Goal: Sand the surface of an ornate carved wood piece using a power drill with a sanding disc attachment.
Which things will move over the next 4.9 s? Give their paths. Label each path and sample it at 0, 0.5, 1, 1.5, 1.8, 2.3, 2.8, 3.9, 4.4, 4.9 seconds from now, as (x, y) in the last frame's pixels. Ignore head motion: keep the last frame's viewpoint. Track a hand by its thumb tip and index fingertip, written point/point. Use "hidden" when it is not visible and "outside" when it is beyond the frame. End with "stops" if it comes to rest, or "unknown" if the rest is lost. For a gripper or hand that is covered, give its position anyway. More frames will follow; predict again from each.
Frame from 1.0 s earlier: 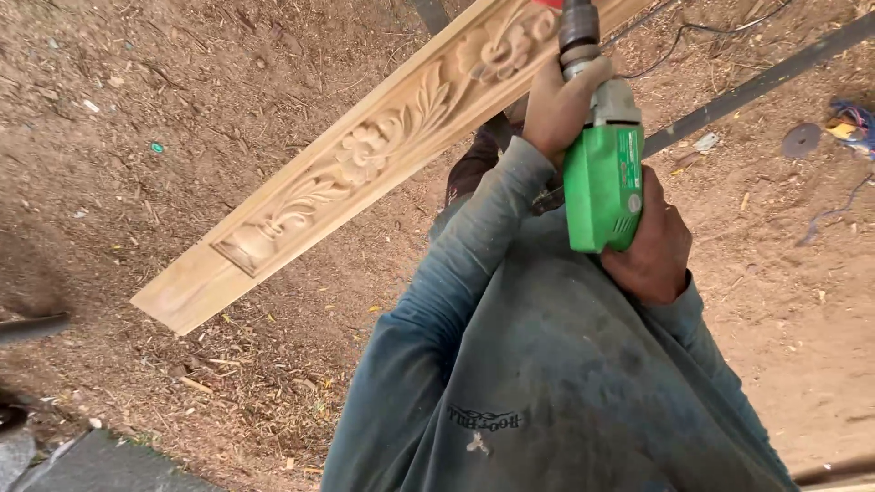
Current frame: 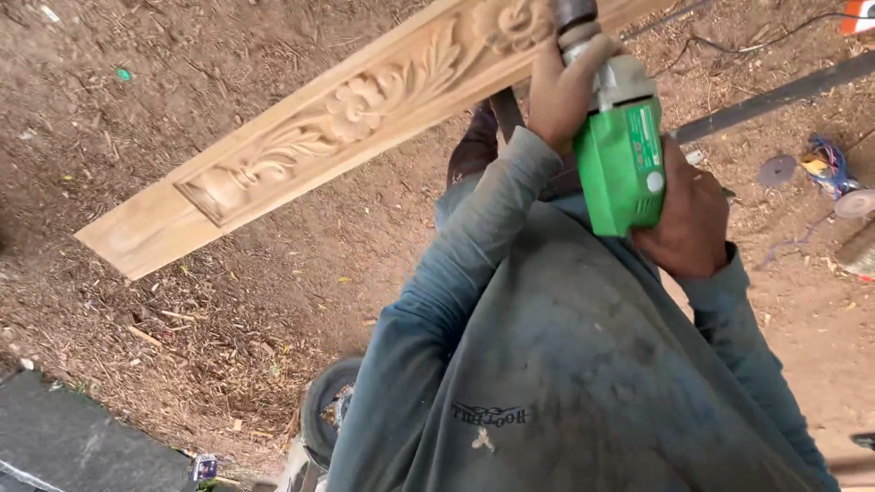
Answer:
green power drill with red sanding disc: (614, 126) (614, 128) (607, 128) (624, 123) (630, 128) (601, 134) (581, 144) (525, 189) (555, 170) (583, 146)
left hand: (601, 42)/(599, 36) (609, 48)/(606, 43) (591, 57)/(591, 53) (610, 47)/(609, 44) (615, 48)/(611, 45) (585, 58)/(588, 52) (556, 75)/(564, 69) (483, 143)/(483, 130) (511, 111)/(515, 102) (552, 80)/(545, 73)
right hand: (620, 215)/(664, 133) (625, 226)/(662, 141) (630, 228)/(658, 147) (635, 220)/(657, 143) (645, 219)/(661, 147) (627, 228)/(648, 147) (620, 230)/(624, 155) (599, 259)/(576, 180) (626, 246)/(611, 160) (630, 234)/(636, 148)

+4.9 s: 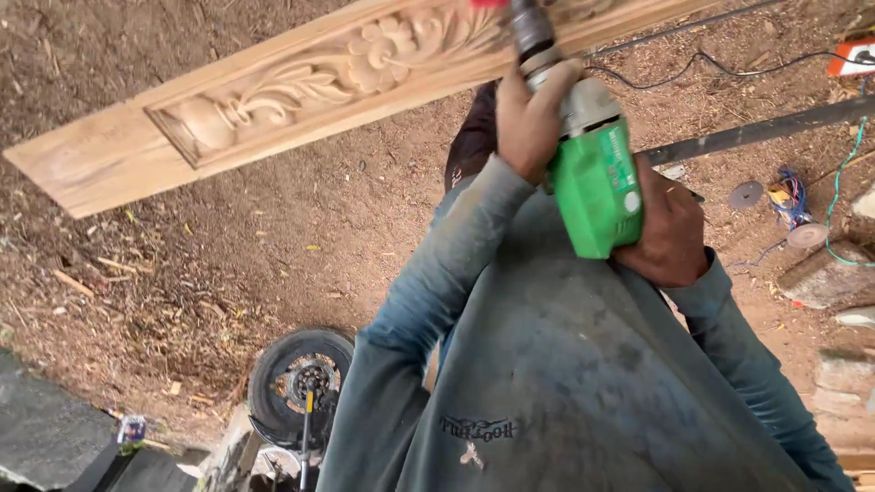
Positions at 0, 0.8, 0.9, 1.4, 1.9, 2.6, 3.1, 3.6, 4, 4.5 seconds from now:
green power drill with red sanding disc: (585, 141) (598, 134) (590, 140) (590, 128) (634, 119) (647, 108) (520, 181) (506, 183) (481, 181) (498, 153)
left hand: (573, 66)/(566, 59) (565, 62)/(559, 55) (561, 69)/(555, 64) (553, 64)/(544, 59) (580, 51)/(583, 65) (595, 44)/(611, 73) (497, 113)/(490, 99) (491, 114)/(486, 97) (450, 119)/(453, 104) (441, 102)/(450, 91)
right hand: (605, 237)/(635, 154) (637, 222)/(645, 138) (634, 230)/(644, 145) (645, 223)/(632, 134) (695, 212)/(676, 117) (692, 214)/(667, 120) (553, 266)/(550, 193) (530, 271)/(533, 201) (543, 270)/(526, 194) (578, 230)/(546, 150)

